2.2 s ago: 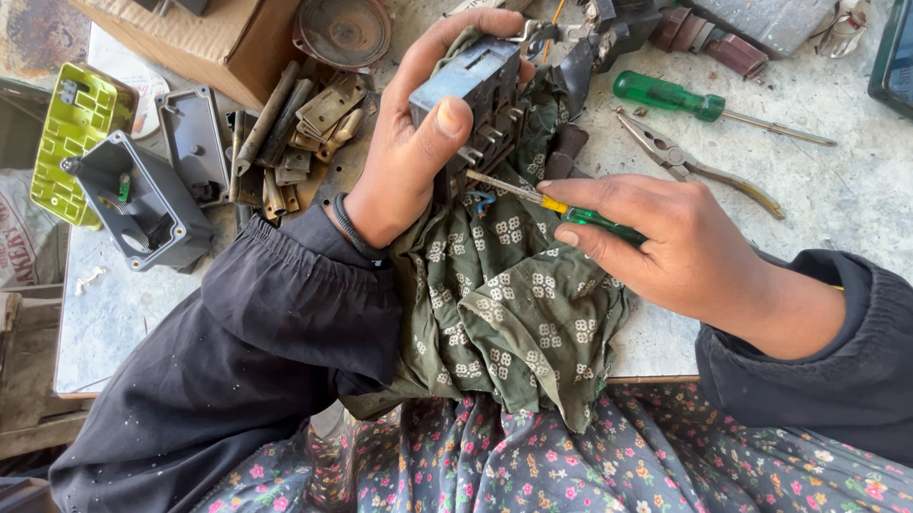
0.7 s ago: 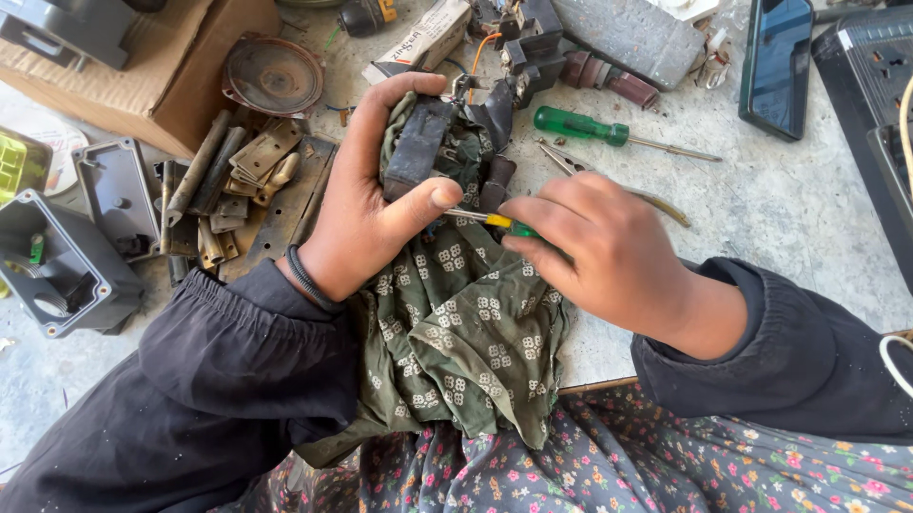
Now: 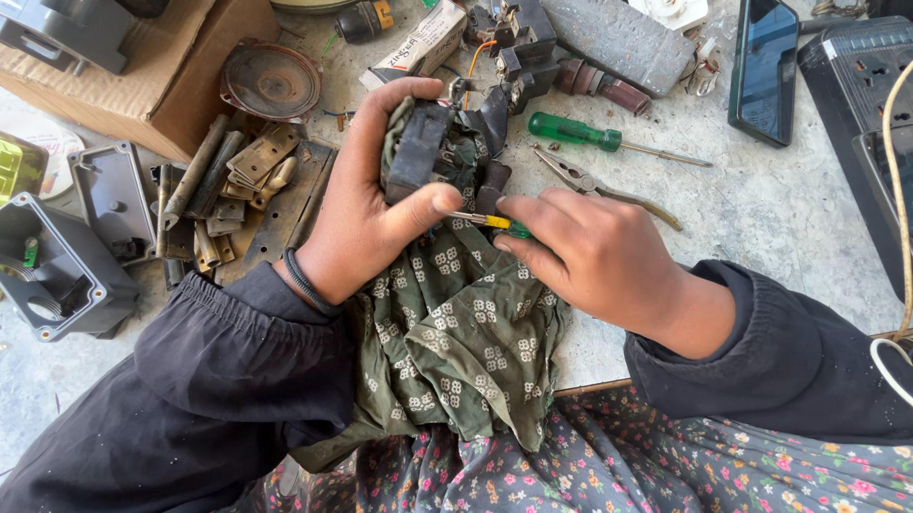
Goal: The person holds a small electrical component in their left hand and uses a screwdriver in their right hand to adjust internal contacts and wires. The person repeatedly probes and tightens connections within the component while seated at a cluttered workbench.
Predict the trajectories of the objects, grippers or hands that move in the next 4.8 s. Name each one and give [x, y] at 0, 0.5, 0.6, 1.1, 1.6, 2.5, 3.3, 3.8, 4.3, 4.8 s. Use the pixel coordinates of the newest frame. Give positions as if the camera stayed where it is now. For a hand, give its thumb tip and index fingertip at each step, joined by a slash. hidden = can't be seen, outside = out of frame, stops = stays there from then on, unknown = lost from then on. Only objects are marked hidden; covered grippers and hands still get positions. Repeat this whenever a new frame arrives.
dark electrical contactor block: [425, 150] [429, 156] [435, 160] [422, 150] [422, 148] [400, 132] [370, 121] [413, 143] [433, 176] [404, 143]
green screwdriver with yellow collar: [501, 222] [502, 224] [505, 222] [500, 218] [499, 221] [501, 220] [499, 230] [520, 170] stops
left hand: [462, 204]/[426, 99] [470, 213]/[431, 104] [476, 219]/[433, 104] [464, 206]/[425, 101] [460, 201]/[424, 95] [429, 171]/[399, 86] [327, 89]/[350, 48] [473, 228]/[427, 73] [468, 241]/[462, 117] [446, 197]/[418, 89]
right hand: [509, 247]/[510, 208] [509, 247]/[509, 206] [511, 244]/[517, 201] [511, 241]/[516, 198] [506, 247]/[514, 206] [513, 247]/[513, 205] [511, 251]/[514, 221] [529, 193]/[534, 163] [531, 187]/[537, 145] [529, 192]/[537, 149]

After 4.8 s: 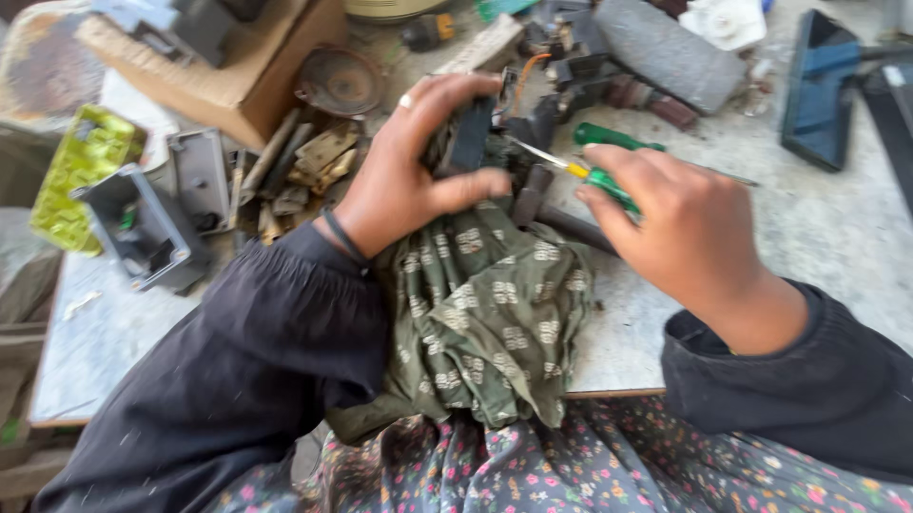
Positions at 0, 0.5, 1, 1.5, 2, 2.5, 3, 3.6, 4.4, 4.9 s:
dark electrical contactor block: [468, 138] [431, 131] [439, 139] [436, 131] [458, 152] [464, 161] [456, 150] [454, 140] [451, 137] [458, 143]
green screwdriver with yellow collar: [581, 171] [544, 234] [529, 256] [550, 221] [547, 213] [502, 272] [526, 235] [521, 241] [514, 257] [500, 252]
left hand: [502, 192]/[485, 89] [367, 84]/[442, 68] [353, 76]/[453, 73] [347, 66]/[447, 71] [399, 93]/[481, 97] [409, 94]/[489, 107] [386, 74]/[479, 96] [376, 73]/[459, 74] [384, 100]/[433, 67] [393, 102]/[486, 101]
right hand: [582, 194]/[594, 152] [556, 261]/[553, 213] [545, 277]/[538, 244] [561, 245]/[562, 211] [561, 248]/[557, 201] [548, 282]/[510, 252] [548, 270]/[532, 226] [543, 275]/[518, 225] [528, 287]/[516, 245] [509, 281]/[504, 244]

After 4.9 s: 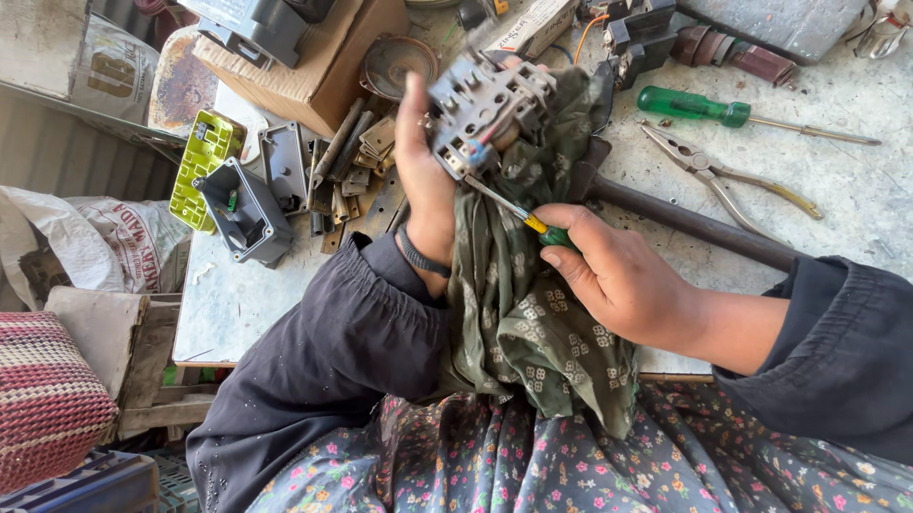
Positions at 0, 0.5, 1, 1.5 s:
left hand: [413, 78]/[513, 61] [391, 74]/[496, 61] [380, 77]/[451, 44] [386, 78]/[474, 55]

